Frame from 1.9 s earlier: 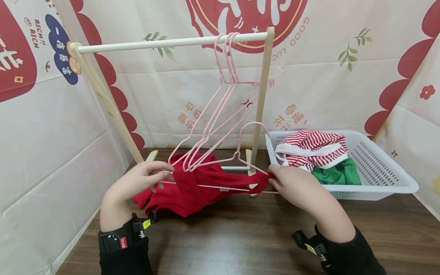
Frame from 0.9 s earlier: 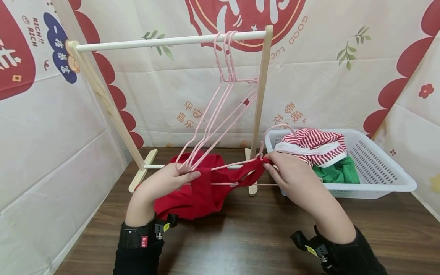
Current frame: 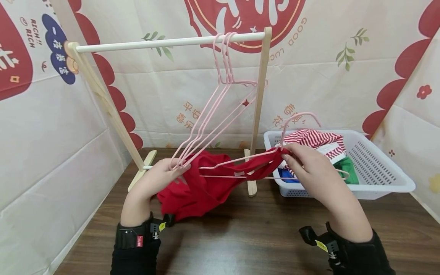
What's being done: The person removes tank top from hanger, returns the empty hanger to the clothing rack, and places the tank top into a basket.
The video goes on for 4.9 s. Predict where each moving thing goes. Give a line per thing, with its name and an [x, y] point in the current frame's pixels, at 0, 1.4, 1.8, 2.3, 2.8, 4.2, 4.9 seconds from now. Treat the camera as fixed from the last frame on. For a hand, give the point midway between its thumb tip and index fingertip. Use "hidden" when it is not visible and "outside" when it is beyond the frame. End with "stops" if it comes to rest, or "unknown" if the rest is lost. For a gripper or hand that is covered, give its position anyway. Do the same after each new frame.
red tank top: [203, 187] [212, 191] [213, 193] [213, 194] [209, 192] stops
pink wire hanger: [275, 160] [277, 161] [271, 162] [270, 161] [260, 160] [213, 147] [199, 141]
left hand: [193, 174] [207, 167] [212, 174] [211, 175] [194, 166] [143, 159] [127, 157]

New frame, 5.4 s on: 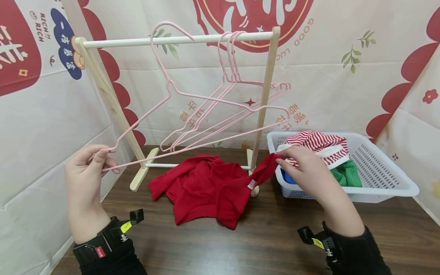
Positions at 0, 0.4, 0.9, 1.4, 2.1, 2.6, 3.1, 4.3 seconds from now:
pink wire hanger: [184, 116] [183, 113] [204, 117] [227, 118] [200, 104] [160, 98] [137, 101] [171, 99]
left hand: [119, 149] [120, 146] [139, 146] [161, 150] [131, 139] [94, 141] [76, 147] [124, 135]
right hand: [283, 160] [273, 165] [278, 164] [281, 166] [284, 177] [291, 181] [284, 183] [273, 188]

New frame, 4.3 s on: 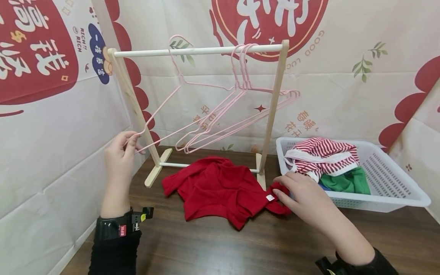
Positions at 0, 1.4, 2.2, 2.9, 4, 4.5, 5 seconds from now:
pink wire hanger: [188, 103] [228, 107] stops
left hand: [145, 135] [185, 131] [187, 134] [189, 142] [212, 175] [210, 178] [214, 183]
right hand: [280, 189] [273, 194] [271, 193] [269, 192] [244, 191] [234, 201] [237, 206]

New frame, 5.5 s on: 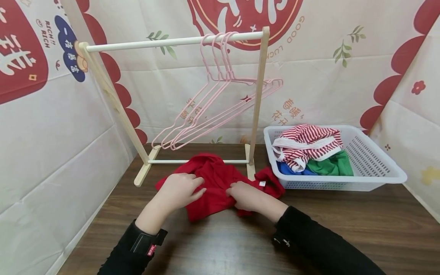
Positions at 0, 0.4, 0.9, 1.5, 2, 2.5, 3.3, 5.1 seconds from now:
red tank top: [216, 184] [222, 188] [233, 190] [233, 185] [228, 199] [227, 203] [232, 208] [283, 162]
left hand: [209, 187] [209, 184] [212, 179] [217, 171] [215, 177] [213, 187] [217, 186] [251, 144]
right hand: [239, 204] [249, 197] [265, 171] [254, 153] [230, 180] [232, 199] [239, 201] [297, 149]

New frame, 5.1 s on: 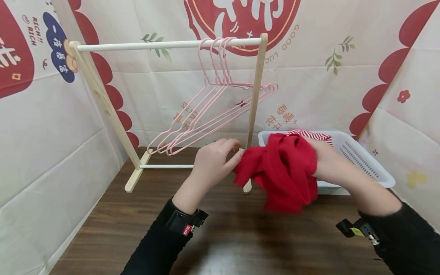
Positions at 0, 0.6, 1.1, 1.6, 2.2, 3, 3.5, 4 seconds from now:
red tank top: [283, 168] [327, 151] [347, 145] [346, 143] [343, 151] [341, 155] stops
left hand: [248, 149] [267, 150] [281, 149] [282, 152] [279, 155] [275, 156] [267, 161] [262, 160]
right hand: [293, 155] [346, 141] [363, 134] [362, 133] [354, 139] unknown

